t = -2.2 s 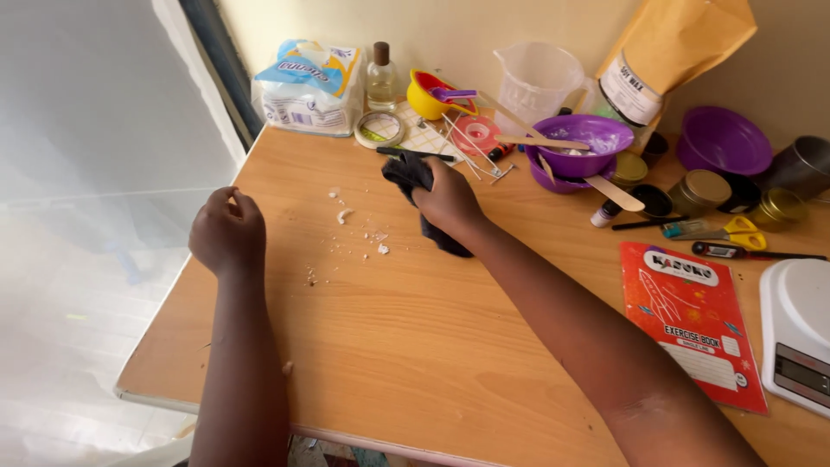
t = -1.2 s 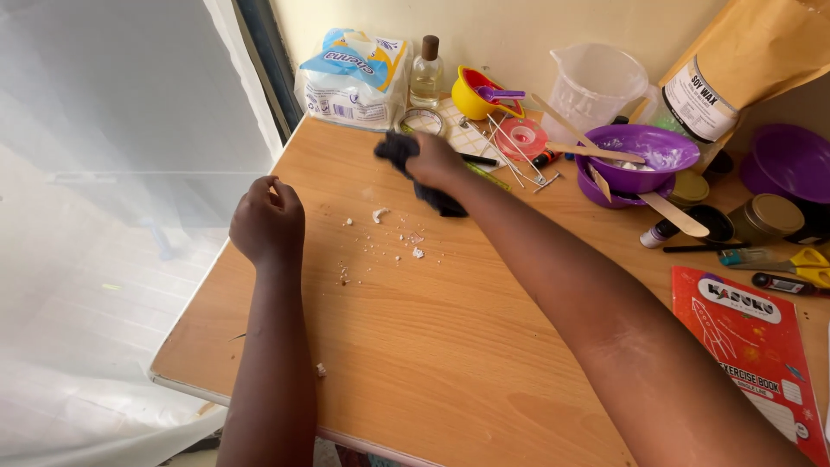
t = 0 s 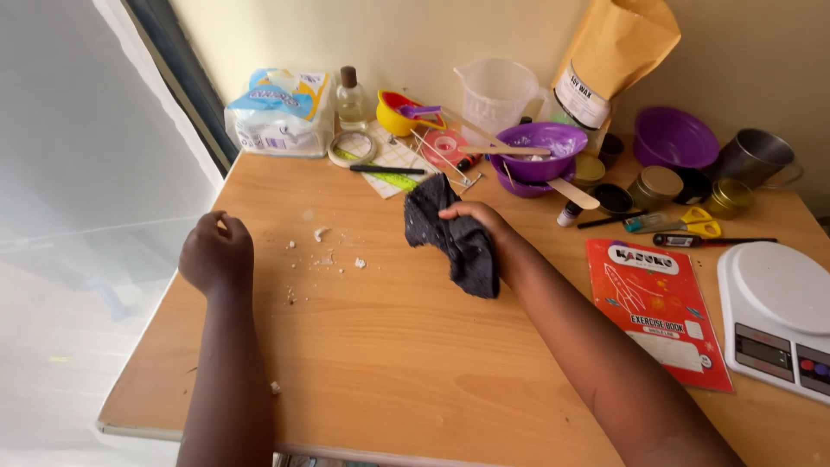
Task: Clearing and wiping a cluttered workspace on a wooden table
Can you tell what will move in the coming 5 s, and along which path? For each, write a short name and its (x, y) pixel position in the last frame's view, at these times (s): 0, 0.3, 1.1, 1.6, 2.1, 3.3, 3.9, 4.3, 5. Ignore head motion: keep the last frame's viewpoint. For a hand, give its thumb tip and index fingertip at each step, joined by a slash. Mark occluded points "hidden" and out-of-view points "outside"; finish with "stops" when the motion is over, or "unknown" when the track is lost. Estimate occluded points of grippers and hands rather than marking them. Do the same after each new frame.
dark cloth: (451, 236) (456, 220) (478, 208) (492, 210) stops
white paper napkin: hidden hidden hidden hidden hidden (408, 35) (808, 303) (591, 452) (414, 375)
left hand: (223, 219)/(223, 215) (221, 219)/(222, 214) (223, 219)/(224, 213) (238, 216)/(238, 211) (253, 218)/(256, 215) (242, 214)/(242, 211) (424, 192)/(425, 187) (441, 150)/(443, 150) (252, 148)/(260, 150)
right hand: (440, 216)/(440, 219) (449, 209)/(439, 184) (459, 219)/(441, 196) (448, 213)/(426, 192) (305, 80)/(302, 91) (491, 38)/(488, 22) outside (574, 408)/(553, 352) (403, 340)/(388, 299)

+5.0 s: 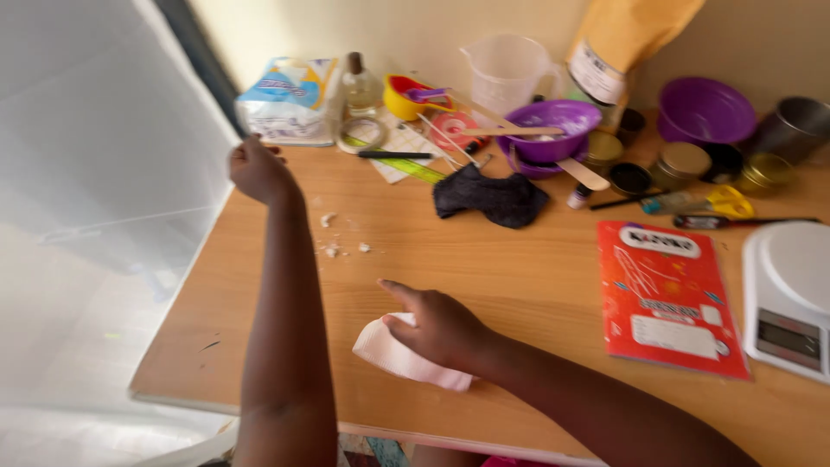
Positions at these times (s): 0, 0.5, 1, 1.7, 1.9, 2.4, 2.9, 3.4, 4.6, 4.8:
white paper napkin: (405, 354) (756, 378) (732, 399) (588, 314) (517, 268) (539, 296) (728, 344) outside (448, 209) (422, 185)
red exercise book: (668, 296) (668, 296) (669, 291) (307, 124) (292, 90) (295, 91) (300, 98) stops
white digital kitchen scale: (791, 296) (791, 296) (791, 296) (791, 296) (791, 296) (791, 296) (791, 296) (809, 301) (399, 170) (390, 147)
left hand: (255, 137)/(263, 138) (598, 260)/(574, 252) (634, 291)/(633, 272) (279, 156)/(270, 133) (266, 109)/(260, 99) (291, 104)/(249, 93) (397, 96)/(364, 65) (785, 288)/(728, 280) (356, 176)/(364, 183) (348, 156)/(351, 167)
right hand: (394, 320)/(382, 281) (755, 338)/(761, 336) (748, 369)/(749, 340) (594, 288)/(580, 271) (511, 238)/(506, 231) (533, 269)/(527, 262) (745, 311)/(743, 292) outside (431, 187)/(436, 178) (407, 165)/(414, 156)

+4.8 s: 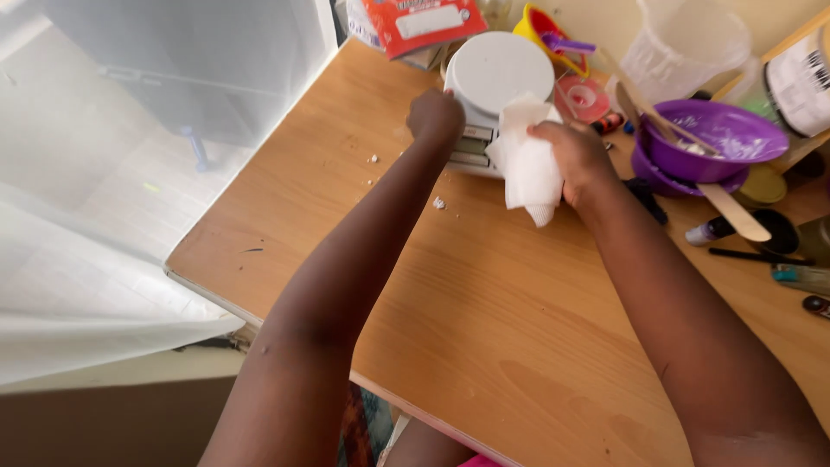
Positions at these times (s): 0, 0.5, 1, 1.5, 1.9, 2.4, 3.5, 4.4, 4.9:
white paper napkin: (528, 158) (590, 302) outside outside outside outside outside outside outside
black and red digital thermometer: (817, 306) (817, 306) (817, 306) (817, 306) (817, 306) (817, 306) (817, 306) outside outside
left hand: (446, 94)/(443, 106) (492, 99)/(474, 117) (684, 273)/(669, 266) (674, 294)/(665, 288) (672, 296)/(665, 294) (663, 291)/(653, 288) (684, 299)/(667, 298) (808, 294)/(797, 297) (804, 337)/(800, 343)
right hand: (522, 129)/(531, 120) (605, 271)/(596, 249) outside outside outside outside outside outside outside

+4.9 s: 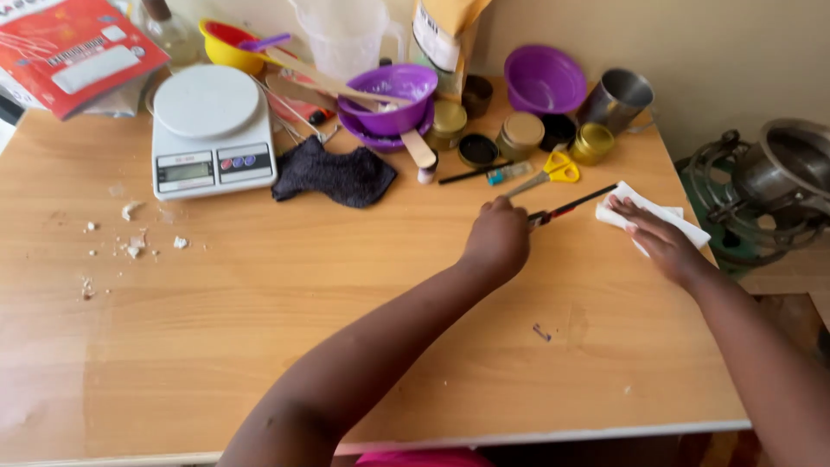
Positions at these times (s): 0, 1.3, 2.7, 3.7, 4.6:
white paper napkin: (648, 217) (674, 334) (633, 344) (668, 358) (527, 300)
black and red digital thermometer: (564, 208) (608, 201) stops
left hand: (516, 228)/(521, 233) (565, 206)/(568, 198) (320, 231)/(329, 216) (330, 246)/(338, 239) (352, 250)/(357, 246)
right hand: (631, 230)/(614, 205) (669, 342)/(638, 318) (662, 324)/(650, 311) (823, 371)/(747, 346) (512, 316)/(500, 276)

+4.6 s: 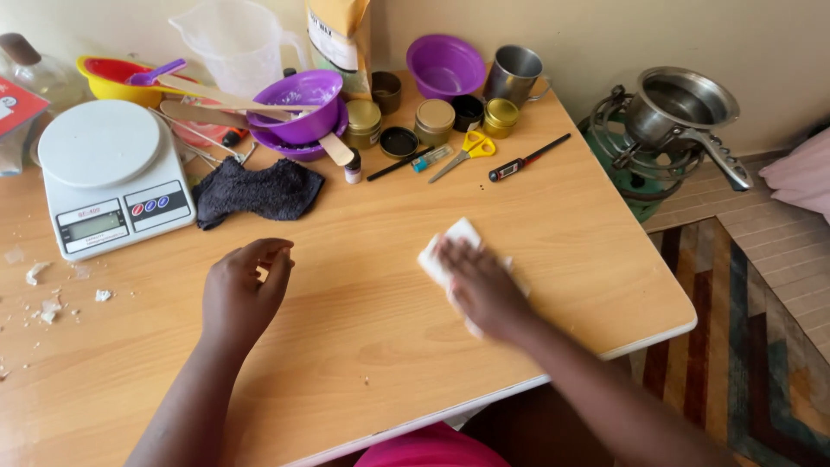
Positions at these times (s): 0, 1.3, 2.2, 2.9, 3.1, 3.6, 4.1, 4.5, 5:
white paper napkin: (463, 266) (538, 181) (456, 330) (595, 182) (549, 152) (533, 213) (438, 210) (414, 202) (393, 200)
black and red digital thermometer: (524, 161) (524, 161) (524, 161) (524, 161) (524, 161) (524, 161) (524, 161) (413, 167) (409, 167)
left hand: (285, 255)/(289, 250) (266, 249)/(272, 247) (275, 259)/(281, 250) (282, 253)/(286, 251) stops
right hand: (456, 286)/(438, 251) (518, 177)/(529, 157) (446, 358)/(424, 320) (583, 186)/(586, 165) (541, 161)/(540, 139) (528, 231)/(517, 198) (432, 235)/(415, 202) (407, 222)/(391, 191) (388, 223)/(372, 193)

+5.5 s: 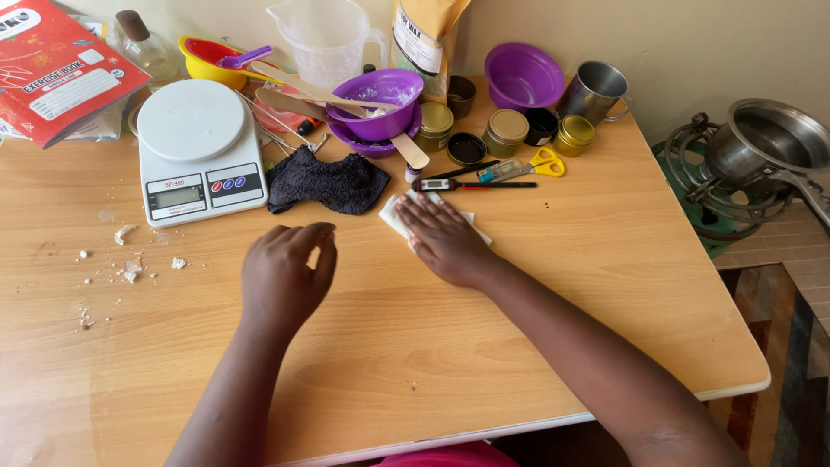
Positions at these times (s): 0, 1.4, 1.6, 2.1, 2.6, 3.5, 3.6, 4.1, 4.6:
white paper napkin: (425, 221) (518, 322) (585, 287) (619, 329) (414, 330) (696, 239) (652, 231) (382, 255) (532, 336)
black and red digital thermometer: (466, 184) (516, 184) (560, 178) (564, 179) (556, 177) stops
left hand: (326, 236)/(331, 233) (475, 206)/(471, 200) (521, 188)/(522, 184) (529, 176)/(538, 176) (443, 180)/(444, 183) (298, 212)/(299, 215) (317, 224)/(316, 224) (317, 228)/(313, 232) (309, 228)/(309, 237)
right hand: (413, 242)/(396, 209) (527, 350)/(489, 335) (601, 314)/(571, 289) (610, 364)/(601, 317) (393, 370)/(383, 322) (701, 250)/(699, 243) (661, 248)/(654, 236) (385, 281)/(359, 258) (551, 364)/(519, 341)

